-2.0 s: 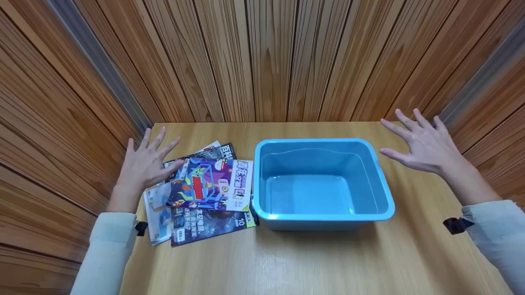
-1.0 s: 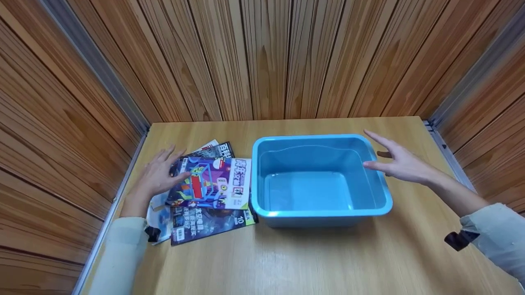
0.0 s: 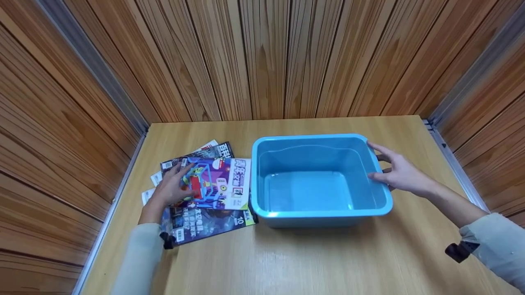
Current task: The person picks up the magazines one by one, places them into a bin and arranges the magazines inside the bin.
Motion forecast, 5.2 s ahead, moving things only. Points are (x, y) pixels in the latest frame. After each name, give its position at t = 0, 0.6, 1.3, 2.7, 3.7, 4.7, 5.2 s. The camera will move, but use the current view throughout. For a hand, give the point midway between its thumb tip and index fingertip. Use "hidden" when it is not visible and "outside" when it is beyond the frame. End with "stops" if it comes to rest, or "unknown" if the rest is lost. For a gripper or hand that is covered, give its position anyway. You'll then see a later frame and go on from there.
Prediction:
purple cartoon-cover magazine: (210, 183) (210, 183) (212, 182) (215, 193) (212, 179) (200, 166) (200, 166)
left hand: (201, 176) (199, 182) (193, 179) (193, 182) (187, 176) (169, 164) (168, 165)
right hand: (372, 159) (371, 159) (371, 160) (372, 160) (371, 161) (372, 162) (368, 183)

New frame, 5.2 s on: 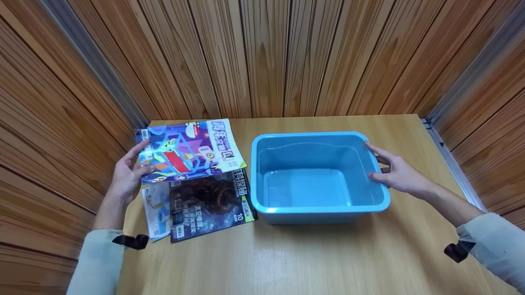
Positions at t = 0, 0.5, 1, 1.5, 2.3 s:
right hand: (371, 159) (366, 168) (346, 170) (323, 160) (288, 149)

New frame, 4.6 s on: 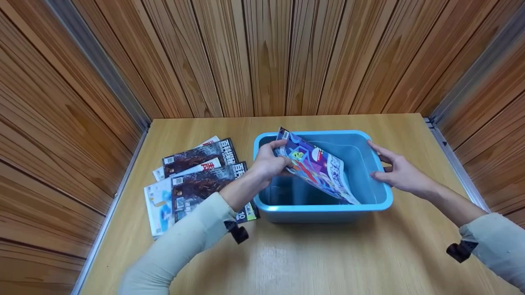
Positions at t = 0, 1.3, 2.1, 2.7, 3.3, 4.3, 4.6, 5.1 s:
purple cartoon-cover magazine: (313, 166) (315, 174) (313, 181) (308, 184) stops
left hand: (293, 152) (303, 158) (298, 168) (293, 170) (290, 160) (278, 147) (267, 145) (246, 147)

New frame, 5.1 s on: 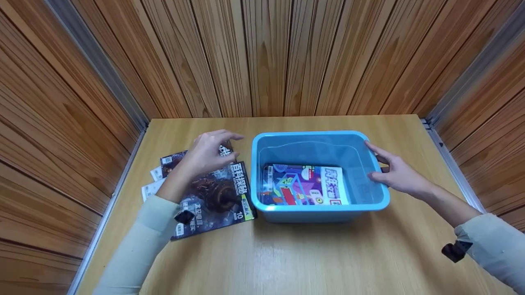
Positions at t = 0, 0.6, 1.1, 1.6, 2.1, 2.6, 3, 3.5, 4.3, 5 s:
left hand: (244, 147) (215, 149) (181, 148) (178, 154) (189, 171) (192, 183) (194, 190) stops

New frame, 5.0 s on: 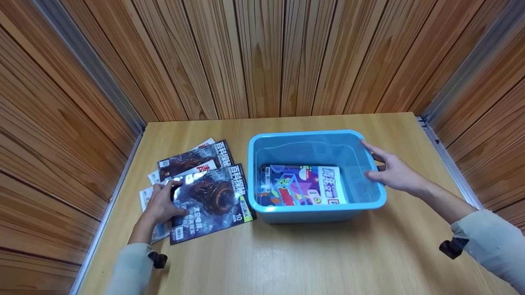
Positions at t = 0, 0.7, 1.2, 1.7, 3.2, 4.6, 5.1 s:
dark spacecraft-cover magazine: (210, 202) (207, 197) (210, 193) (208, 191) (193, 174) (189, 144) (187, 144)
left hand: (190, 196) (182, 188) (184, 189) (185, 186) (165, 173) (155, 149) (155, 149)

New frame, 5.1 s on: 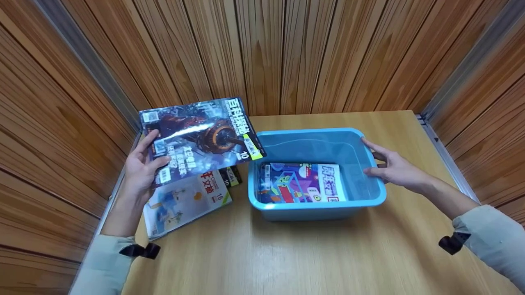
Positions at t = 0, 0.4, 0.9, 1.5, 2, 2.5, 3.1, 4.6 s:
dark spacecraft-cover magazine: (203, 139) (204, 139) (204, 138) (205, 136) (205, 137) (206, 137) (212, 143) (219, 147)
left hand: (167, 143) (165, 143) (166, 143) (168, 141) (170, 140) (172, 139) (185, 139) (203, 143)
right hand: (367, 155) (345, 147) (325, 138) (303, 132) (285, 127) (275, 115) stops

